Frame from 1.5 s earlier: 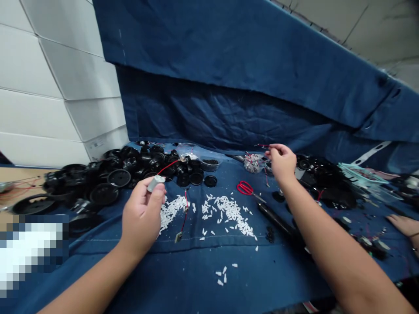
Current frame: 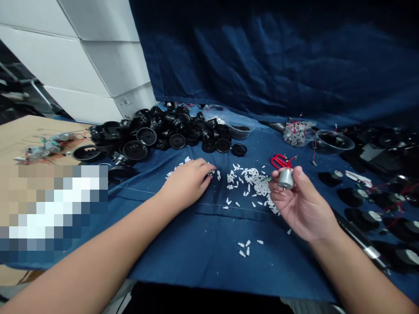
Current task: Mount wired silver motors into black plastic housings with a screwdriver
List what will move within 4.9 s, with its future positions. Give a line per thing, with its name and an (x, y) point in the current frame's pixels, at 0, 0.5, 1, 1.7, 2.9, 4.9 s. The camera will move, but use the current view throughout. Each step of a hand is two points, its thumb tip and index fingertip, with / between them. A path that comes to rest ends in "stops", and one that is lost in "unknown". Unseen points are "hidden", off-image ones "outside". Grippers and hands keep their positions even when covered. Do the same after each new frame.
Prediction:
silver motor with wires: (286, 178) (278, 180) (276, 184) (247, 222) (245, 227) hidden
left hand: (213, 178)/(218, 174) (217, 180)/(219, 177) (219, 181)/(219, 182) (236, 232)/(235, 233) (237, 235)/(232, 235) unknown
right hand: (293, 168)/(280, 173) (286, 175)/(275, 169) (278, 185)/(271, 173) (242, 228)/(245, 219) (237, 237)/(240, 225) unknown

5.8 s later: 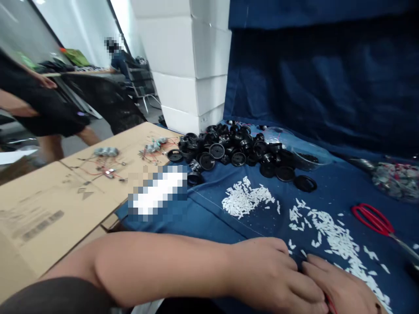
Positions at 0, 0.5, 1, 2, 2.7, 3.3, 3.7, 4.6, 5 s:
silver motor with wires: hidden (323, 252) (312, 222) (304, 230) (295, 239) hidden hidden hidden hidden
black plastic housing: hidden hidden (254, 186) (292, 227) (291, 238) (350, 285) (361, 308) (324, 248) (360, 278)
left hand: (312, 310)/(310, 304) (221, 190)/(227, 179) (258, 181)/(259, 175) (303, 208)/(312, 217) (299, 213)/(310, 224) outside outside (367, 300)/(389, 240) (365, 310)/(396, 298)

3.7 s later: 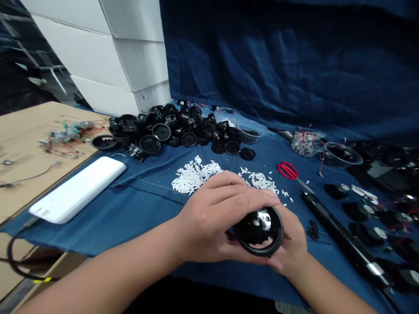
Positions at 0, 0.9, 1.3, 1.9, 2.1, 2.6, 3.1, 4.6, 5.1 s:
black plastic housing: (258, 229) (245, 198) (269, 212) (295, 228) stops
black electric screwdriver: (340, 237) (340, 237) (340, 237) (340, 237) (347, 239) outside outside hidden hidden
left hand: (269, 243)/(292, 209) (265, 223)/(275, 178) (278, 233)/(293, 219) (338, 227)/(357, 224) (331, 220)/(344, 224) (381, 238)/(383, 239) (315, 222)/(315, 225) (286, 226)/(296, 217) (286, 229)/(299, 221)
right hand: (245, 228)/(242, 219) (256, 212)/(250, 198) (369, 274)/(359, 256) (388, 289)/(371, 269) (417, 292)/(378, 262) outside outside unknown

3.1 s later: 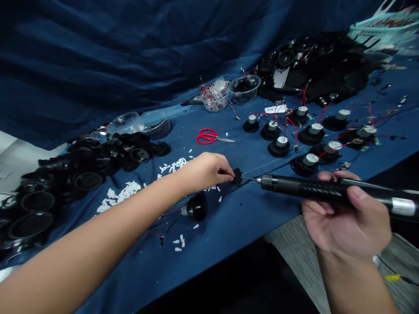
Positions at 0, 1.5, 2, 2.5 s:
black electric screwdriver: (331, 192) hidden hidden (267, 199)
left hand: (232, 178)/(236, 179) (189, 213)/(185, 203) (190, 215)/(185, 207) (204, 226)/(203, 195)

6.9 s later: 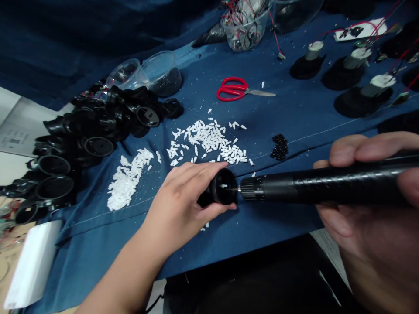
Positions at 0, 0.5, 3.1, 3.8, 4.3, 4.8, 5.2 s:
black electric screwdriver: hidden (333, 185) hidden hidden hidden (284, 148) (284, 148)
left hand: (233, 205)/(230, 170) (233, 204)/(231, 171) outside outside outside unknown

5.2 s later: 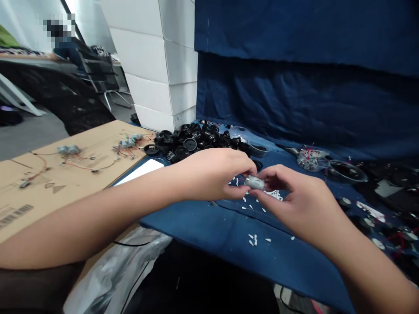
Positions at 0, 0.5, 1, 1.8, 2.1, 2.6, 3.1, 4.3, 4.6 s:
silver motor with wires: (255, 183) (287, 176) (268, 190) (255, 212) (254, 216) (253, 218) (253, 220) hidden hidden
left hand: (246, 189)/(253, 181) (233, 183)/(232, 183) (228, 183)/(229, 183) (244, 220)/(243, 221) (243, 219)/(243, 214) (242, 220)/(241, 213) (243, 221)/(242, 215) (249, 220)/(245, 223) (251, 223)/(247, 227)
right hand: (254, 190)/(256, 182) (291, 173)/(286, 172) (270, 190)/(266, 185) (253, 219)/(256, 209) (252, 225)/(254, 212) (253, 229)/(251, 213) (251, 229)/(250, 217) (251, 225)/(251, 221) (246, 227)/(247, 223)

